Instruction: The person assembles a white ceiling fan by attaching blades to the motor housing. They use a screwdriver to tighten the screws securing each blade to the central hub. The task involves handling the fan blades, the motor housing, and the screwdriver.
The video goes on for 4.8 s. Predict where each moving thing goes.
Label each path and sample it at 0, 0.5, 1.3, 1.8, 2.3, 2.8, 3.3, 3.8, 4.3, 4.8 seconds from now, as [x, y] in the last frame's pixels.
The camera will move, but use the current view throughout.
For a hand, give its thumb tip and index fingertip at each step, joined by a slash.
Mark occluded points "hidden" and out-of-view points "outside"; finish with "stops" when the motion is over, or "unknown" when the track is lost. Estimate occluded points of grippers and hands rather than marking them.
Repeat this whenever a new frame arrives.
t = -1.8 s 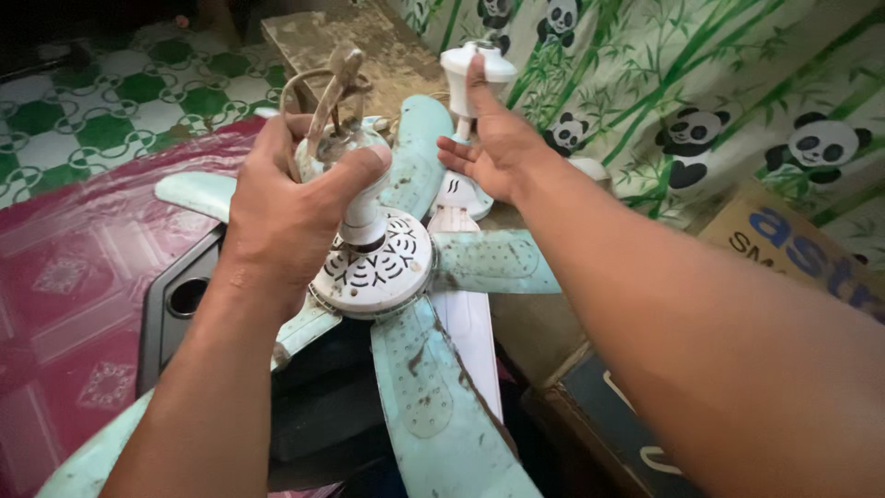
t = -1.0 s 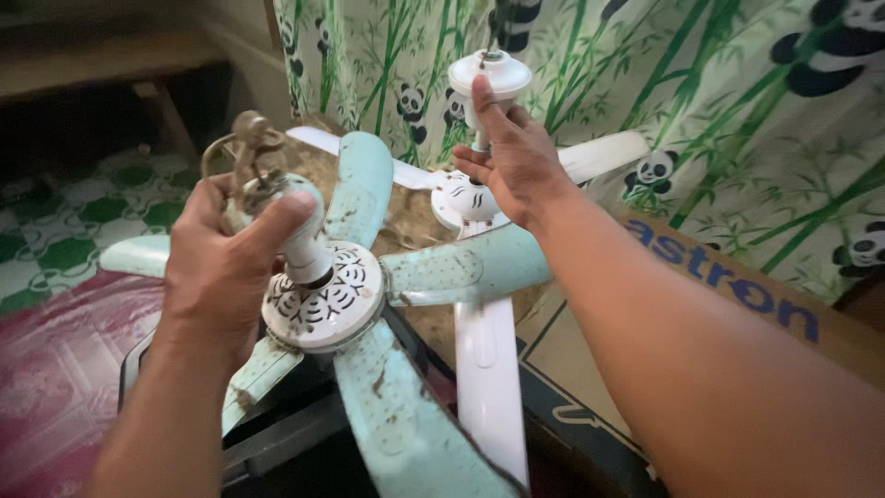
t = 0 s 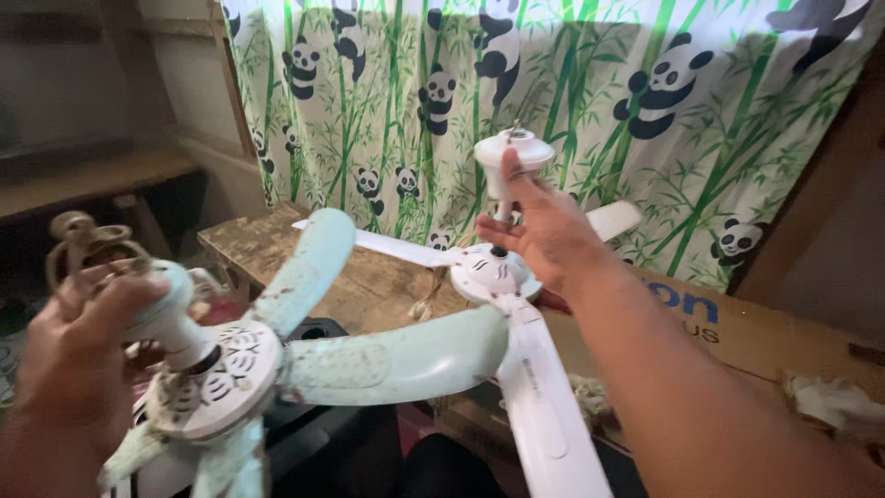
white three-blade ceiling fan: [494, 271] [653, 282] [676, 357] [722, 373] [771, 412] [799, 408] stops
dirty mint-blue ceiling fan: [214, 378] [227, 395] [307, 360] [311, 368] [354, 365] stops
crumpled beige rag: [595, 398] [595, 398] [595, 398] [595, 398] [595, 398] [595, 398] [595, 398] [666, 414] [797, 423] outside
left hand: [153, 286]/[137, 273] [188, 288]/[150, 295] [297, 283]/[233, 289] [285, 318]/[274, 291] [318, 259]/[290, 286] [394, 246]/[365, 229] [551, 419]/[545, 380] [626, 379]/[609, 351] [745, 425]/[728, 397] outside
right hand: [516, 160]/[498, 172] [719, 127]/[661, 164] [735, 244]/[677, 273] [832, 273]/[746, 279] outside/[807, 318] outside/[838, 379] [629, 418]/[647, 396] [665, 411]/[664, 397] [872, 470]/outside outside

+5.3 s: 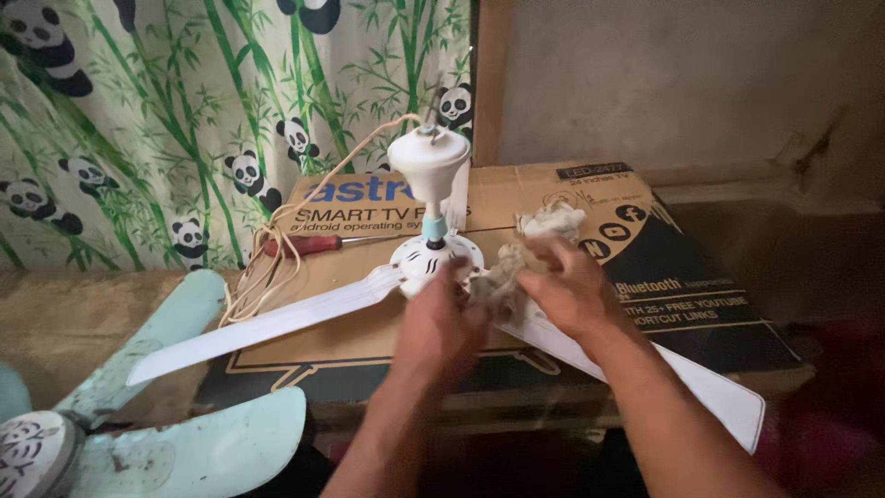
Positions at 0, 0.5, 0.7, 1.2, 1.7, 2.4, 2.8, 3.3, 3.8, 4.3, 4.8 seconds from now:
white three-blade ceiling fan: [436, 263] [422, 269] [413, 262] [426, 274] [496, 248] [488, 249] stops
crumpled beige rag: [501, 281] hidden hidden hidden hidden hidden [555, 299] [467, 275] [450, 259] [433, 239] [404, 286]
crumpled off-white rag: [552, 223] [552, 223] [552, 223] [552, 223] [552, 223] [552, 223] [552, 223] [552, 223] [538, 218] [549, 186] [399, 251]
coiled beige power cord: [260, 277] [268, 257] [270, 256] [268, 247] [272, 194] [367, 277] [368, 312] stops
left hand: [489, 305]/[463, 267] [273, 265]/[225, 260] [280, 277]/[229, 260] [266, 259]/[259, 265] [267, 181]/[270, 189] [418, 290]/[410, 274] [388, 258]/[367, 250] [462, 262]/[449, 253] [441, 250]/[431, 235] [409, 231]/[407, 215] [400, 259]/[394, 249]
right hand: [516, 281]/[532, 243] [407, 262]/[462, 217] [404, 247]/[425, 221] [415, 243]/[431, 222] [498, 209]/[495, 197] [493, 248]/[526, 214] [553, 272]/[554, 257] [489, 240]/[469, 236] [520, 212]/[553, 186] [571, 178]/[578, 174] [430, 232]/[422, 241]

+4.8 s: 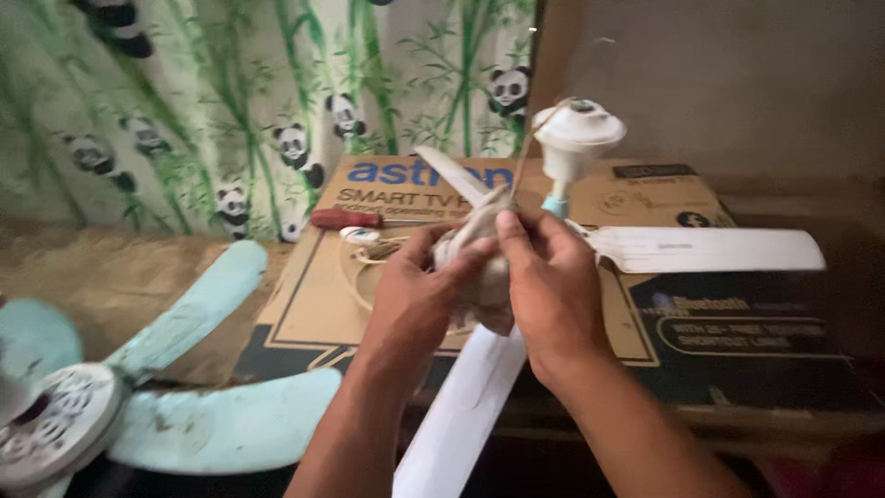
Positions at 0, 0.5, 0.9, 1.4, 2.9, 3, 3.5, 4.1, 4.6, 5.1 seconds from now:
white three-blade ceiling fan: [548, 241] [548, 241] [548, 241] [548, 241] [542, 240] [546, 238] [531, 230] [515, 202] [545, 273] [559, 275]
red-handled screwdriver: [366, 220] [366, 220] [366, 220] [366, 220] [366, 220] [375, 220] [350, 179] [285, 69] [503, 204] [548, 210]
crumpled beige rag: [473, 270] [313, 301] [327, 292] [291, 297] [321, 301] stops
crumpled off-white rag: [477, 232] [309, 304] [324, 299] [294, 298] hidden hidden hidden hidden hidden hidden
left hand: [477, 241]/[465, 230] [337, 328]/[326, 301] [350, 319]/[299, 264] [381, 288]/[324, 242] [377, 209]/[340, 184] [383, 214]/[339, 191] [337, 235]/[328, 237] [277, 23]/[271, 25] [529, 157]/[517, 150] [592, 167]/[567, 169]
right hand: [512, 216]/[498, 224] [384, 352]/[398, 291] [447, 384]/[436, 309] [516, 378]/[487, 317] [374, 171]/[375, 194] [377, 167]/[376, 193] [391, 174]/[388, 203] [567, 233]/[583, 237] [536, 351]/[533, 351] [567, 316]/[588, 333]

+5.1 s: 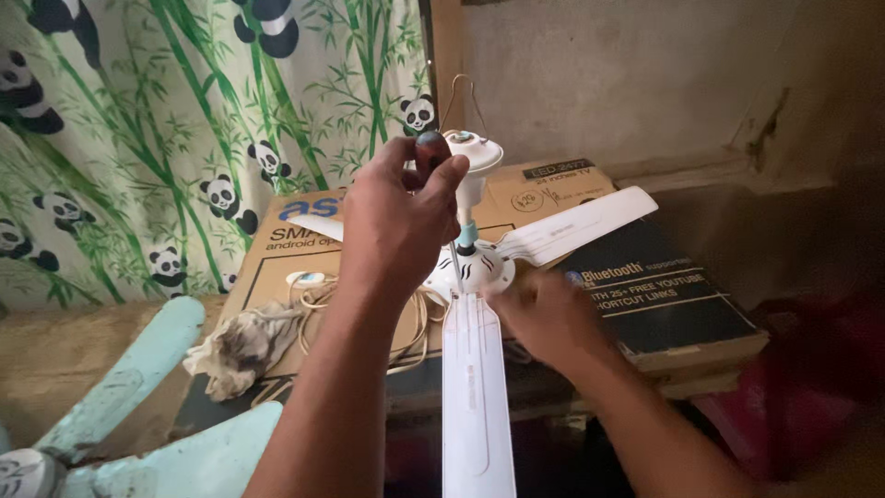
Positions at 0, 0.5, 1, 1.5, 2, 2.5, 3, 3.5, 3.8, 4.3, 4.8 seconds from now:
red-handled screwdriver: [444, 205] [452, 192] [454, 196] [458, 194] [456, 195] [460, 199] [459, 194] [453, 201] [444, 210] stops
left hand: [460, 158]/[445, 164] [466, 152]/[444, 146] [465, 159]/[446, 149] [468, 149]/[461, 143] [465, 152]/[457, 144] [473, 157]/[457, 144] [466, 153]/[457, 145] [454, 150]/[442, 127] [453, 152]/[430, 141] [444, 152]/[441, 124] [464, 156]/[454, 130]
right hand: [486, 299]/[510, 313] [467, 227]/[459, 233] [458, 219]/[450, 207] [460, 219]/[454, 206] [460, 218]/[456, 207] [465, 216]/[459, 202] [461, 216]/[455, 200] [455, 216]/[444, 216] [521, 137]/[538, 153] [457, 151]/[462, 133] [460, 152]/[466, 136]

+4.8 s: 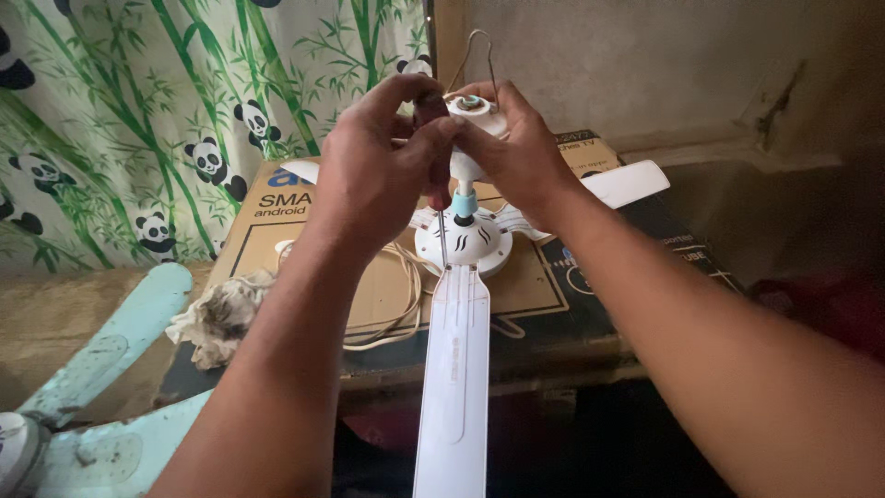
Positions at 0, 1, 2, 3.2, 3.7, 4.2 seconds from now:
white three-blade ceiling fan: [463, 239] [465, 237] [470, 241] [433, 268] [434, 252] [429, 259]
red-handled screwdriver: [438, 183] [442, 184] [431, 185] [373, 199] [369, 179] [366, 190]
left hand: [455, 123]/[444, 94] [448, 111]/[446, 81] [427, 118]/[430, 86] [373, 140]/[370, 107] [370, 132]/[379, 107] [385, 136]/[367, 116]
right hand: [451, 121]/[457, 103] [456, 105]/[453, 100] [453, 114]/[456, 100] [408, 138]/[427, 122] [424, 143]/[400, 146] [421, 146]/[426, 113]

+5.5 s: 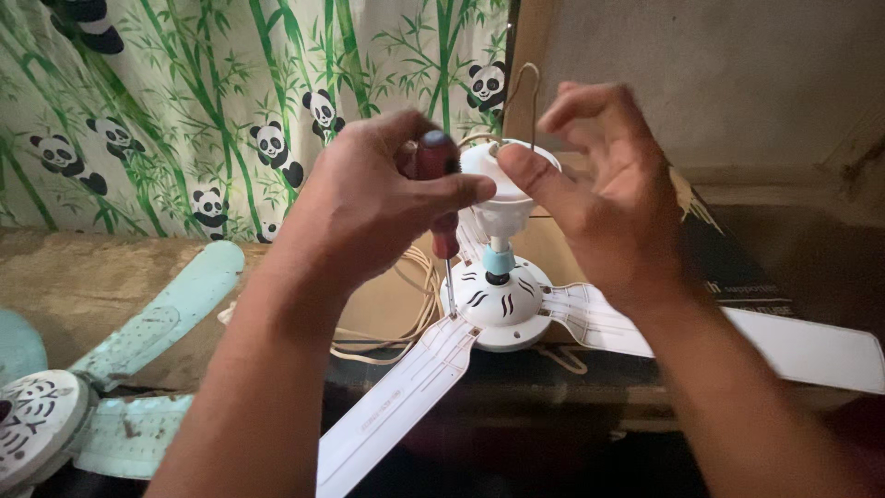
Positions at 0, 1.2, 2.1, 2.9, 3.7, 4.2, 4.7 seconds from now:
white three-blade ceiling fan: [496, 300] [510, 271] stops
red-handled screwdriver: [442, 224] [469, 188] [465, 193] [472, 201] [477, 208] [473, 206] [478, 200]
left hand: [484, 184]/[452, 161] [476, 139]/[475, 97] [473, 144]/[470, 105] [492, 162]/[472, 129] [484, 184]/[469, 162] [491, 171]/[473, 162] [485, 171]/[474, 158]
right hand: [508, 154]/[549, 115] [507, 170]/[508, 119] [509, 169]/[511, 117] [514, 116]/[557, 90] [471, 118]/[478, 130] [467, 145]/[473, 123] [465, 158]/[483, 137]

